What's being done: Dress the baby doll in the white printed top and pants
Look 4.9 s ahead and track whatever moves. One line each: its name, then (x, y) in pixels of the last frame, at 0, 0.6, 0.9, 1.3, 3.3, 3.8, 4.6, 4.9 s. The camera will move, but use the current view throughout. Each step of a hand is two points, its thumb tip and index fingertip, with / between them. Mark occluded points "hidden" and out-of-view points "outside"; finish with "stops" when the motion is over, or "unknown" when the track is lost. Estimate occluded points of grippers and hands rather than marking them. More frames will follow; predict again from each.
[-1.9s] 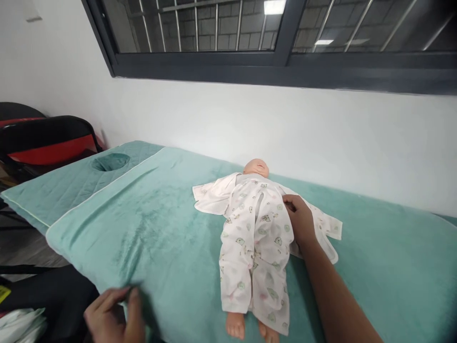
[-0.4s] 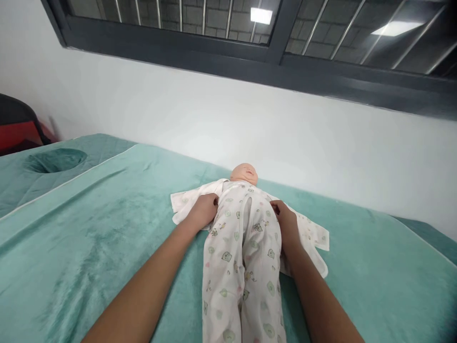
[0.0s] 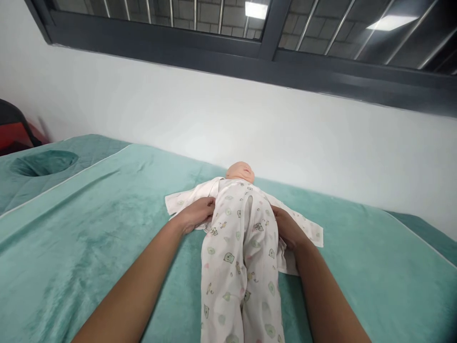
left hand: (224, 215)/(225, 211) (231, 216)/(234, 206) (232, 207)/(233, 204) (233, 208)/(234, 203) (229, 217)/(227, 215) (227, 208)/(231, 203) (231, 201)/(230, 200) (228, 197)/(227, 200)

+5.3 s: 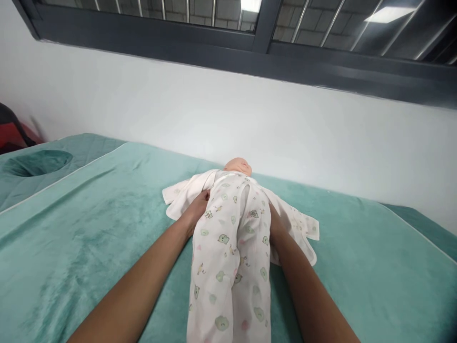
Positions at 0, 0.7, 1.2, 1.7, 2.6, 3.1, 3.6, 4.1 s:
white printed baby pants: (231, 251) (229, 252) (227, 253) (226, 244) (226, 255) (227, 277) (225, 284) (230, 283)

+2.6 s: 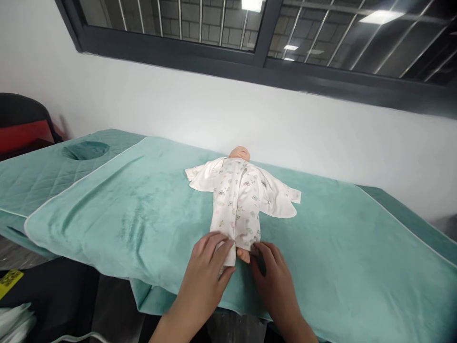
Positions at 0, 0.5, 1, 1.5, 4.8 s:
white printed baby pants: (236, 208) (241, 216) (240, 218) (248, 220) (248, 220)
left hand: (229, 265)/(235, 246) (240, 259)/(250, 257) (230, 256)/(232, 265) (214, 206)/(217, 205) (210, 198)/(218, 202)
right hand: (253, 257)/(251, 247) (268, 272)/(268, 280) (265, 263)/(277, 288) (242, 197)/(243, 183) (258, 213)/(251, 210)

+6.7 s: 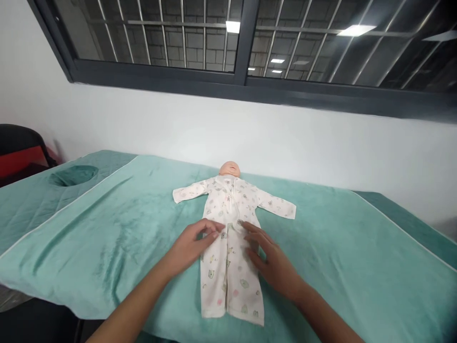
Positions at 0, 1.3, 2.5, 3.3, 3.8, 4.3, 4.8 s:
baby doll: (230, 203) (230, 203) (230, 203) (230, 203) (233, 212) (231, 220) (231, 220)
white printed baby top: (231, 198) (231, 198) (231, 198) (231, 198) (234, 205) (233, 216) (233, 214)
white printed baby pants: (231, 257) (228, 268) (229, 271) (228, 272) (230, 279) (230, 296) (230, 296)
left hand: (217, 234)/(217, 241) (214, 315)/(218, 291) (205, 308)/(221, 293) (205, 216)/(199, 209) (229, 229)/(216, 206) (193, 220)/(187, 213) (175, 212)/(176, 203)
right hand: (249, 251)/(243, 245) (250, 327)/(254, 304) (251, 335)/(243, 304) (261, 219)/(259, 216) (255, 220)/(252, 207) (272, 229)/(269, 223) (292, 216)/(297, 214)

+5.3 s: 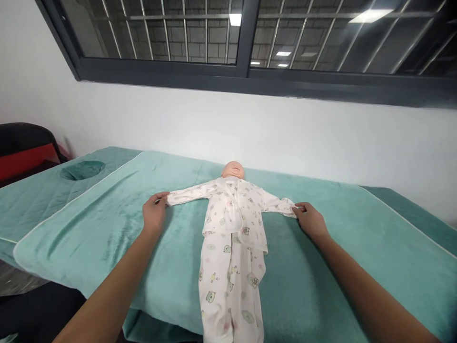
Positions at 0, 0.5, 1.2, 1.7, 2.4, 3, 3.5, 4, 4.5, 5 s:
right hand: (294, 208)/(295, 207) (306, 208)/(306, 207) (271, 280)/(267, 265) (254, 320)/(241, 304) (258, 333)/(242, 313) unknown

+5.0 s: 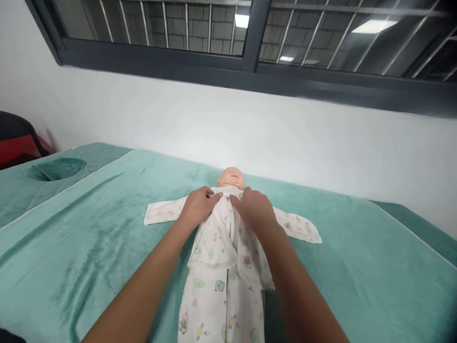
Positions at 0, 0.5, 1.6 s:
left hand: (219, 193)/(215, 199) (222, 180)/(221, 179) (232, 186)/(231, 187)
right hand: (236, 197)/(244, 203) (241, 184)/(239, 191) (235, 185)/(233, 186)

